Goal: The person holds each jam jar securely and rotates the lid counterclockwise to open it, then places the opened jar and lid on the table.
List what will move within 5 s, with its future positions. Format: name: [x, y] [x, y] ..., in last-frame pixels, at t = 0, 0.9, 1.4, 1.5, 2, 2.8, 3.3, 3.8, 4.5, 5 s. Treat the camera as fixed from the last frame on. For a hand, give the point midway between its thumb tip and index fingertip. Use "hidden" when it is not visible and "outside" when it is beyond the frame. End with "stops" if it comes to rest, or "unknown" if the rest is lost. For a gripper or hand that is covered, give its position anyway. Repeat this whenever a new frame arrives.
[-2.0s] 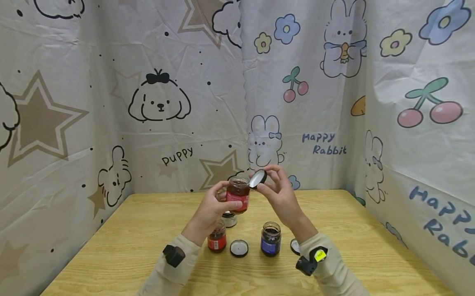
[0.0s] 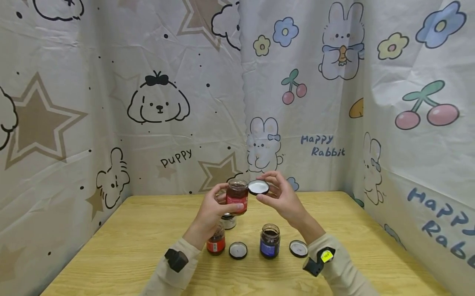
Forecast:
jam jar with pinkish-red label: [237, 197] [252, 194] [261, 196] [261, 197] [262, 205] [265, 213] stops
black jar lid with white inside: [258, 187] [272, 185] [284, 191] [286, 194] [286, 208] [289, 218] stops
left hand: [237, 192] [254, 190] [263, 193] [263, 195] [264, 201] [267, 210] [265, 211] [265, 211] [263, 209] [262, 206]
right hand: [259, 186] [267, 181] [279, 186] [280, 189] [280, 203] [284, 213] [285, 215] stops

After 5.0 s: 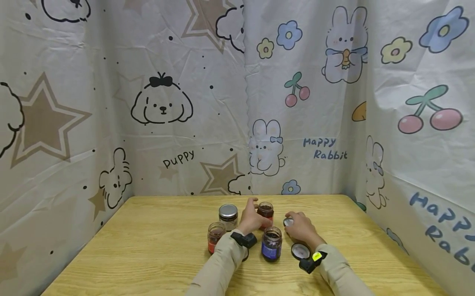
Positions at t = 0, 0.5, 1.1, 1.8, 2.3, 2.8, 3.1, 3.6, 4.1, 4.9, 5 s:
wide jam jar with white label: [229, 220] [229, 220] [229, 220] [229, 220] [229, 220] [229, 220] [228, 219] [228, 219] [223, 213] [224, 197] [224, 196]
silver jar lid: [228, 210] [228, 210] [228, 210] [228, 210] [228, 210] [228, 210] [228, 210] [229, 210] [223, 204] [223, 188] [224, 187]
left hand: [264, 208] [259, 199] [250, 194] [237, 192] [229, 197] [224, 208] [223, 212] [228, 214] [223, 209] [224, 194] [224, 193]
right hand: [284, 219] [284, 219] [284, 215] [284, 206] [280, 202] [277, 200] [276, 199] [273, 199] [273, 196] [271, 192] [270, 192]

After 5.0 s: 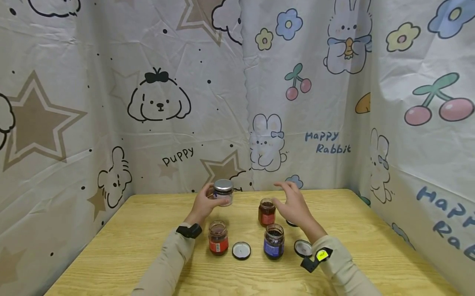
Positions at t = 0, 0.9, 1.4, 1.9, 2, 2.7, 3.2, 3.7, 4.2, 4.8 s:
wide jam jar with white label: [223, 195] [228, 189] [231, 196] [238, 203] stops
silver jar lid: [223, 185] [230, 178] [235, 186] [246, 193] stops
left hand: [224, 190] [229, 185] [233, 191] [239, 198] [241, 199] stops
right hand: [271, 189] [262, 186] [254, 184] [245, 190] stops

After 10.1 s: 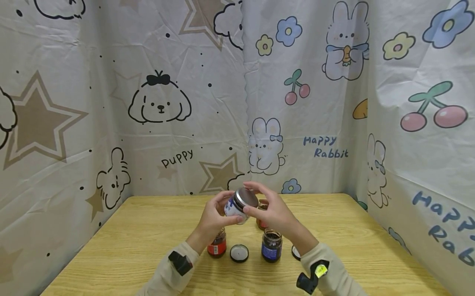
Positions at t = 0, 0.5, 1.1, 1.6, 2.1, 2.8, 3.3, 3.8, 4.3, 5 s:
wide jam jar with white label: [238, 208] [239, 208] [239, 207] [238, 207] [235, 204] [229, 201] [224, 199] [216, 190] [215, 198] [213, 211]
silver jar lid: [246, 197] [246, 197] [248, 193] [254, 187] [256, 186] [254, 191] [247, 193] [239, 185] [234, 200] [235, 219]
left hand: [239, 203] [239, 204] [239, 203] [238, 203] [235, 200] [229, 197] [224, 194] [217, 187] [216, 194] [215, 206]
right hand: [243, 194] [243, 195] [248, 190] [255, 183] [260, 182] [258, 187] [246, 186] [237, 181] [231, 195] [234, 211]

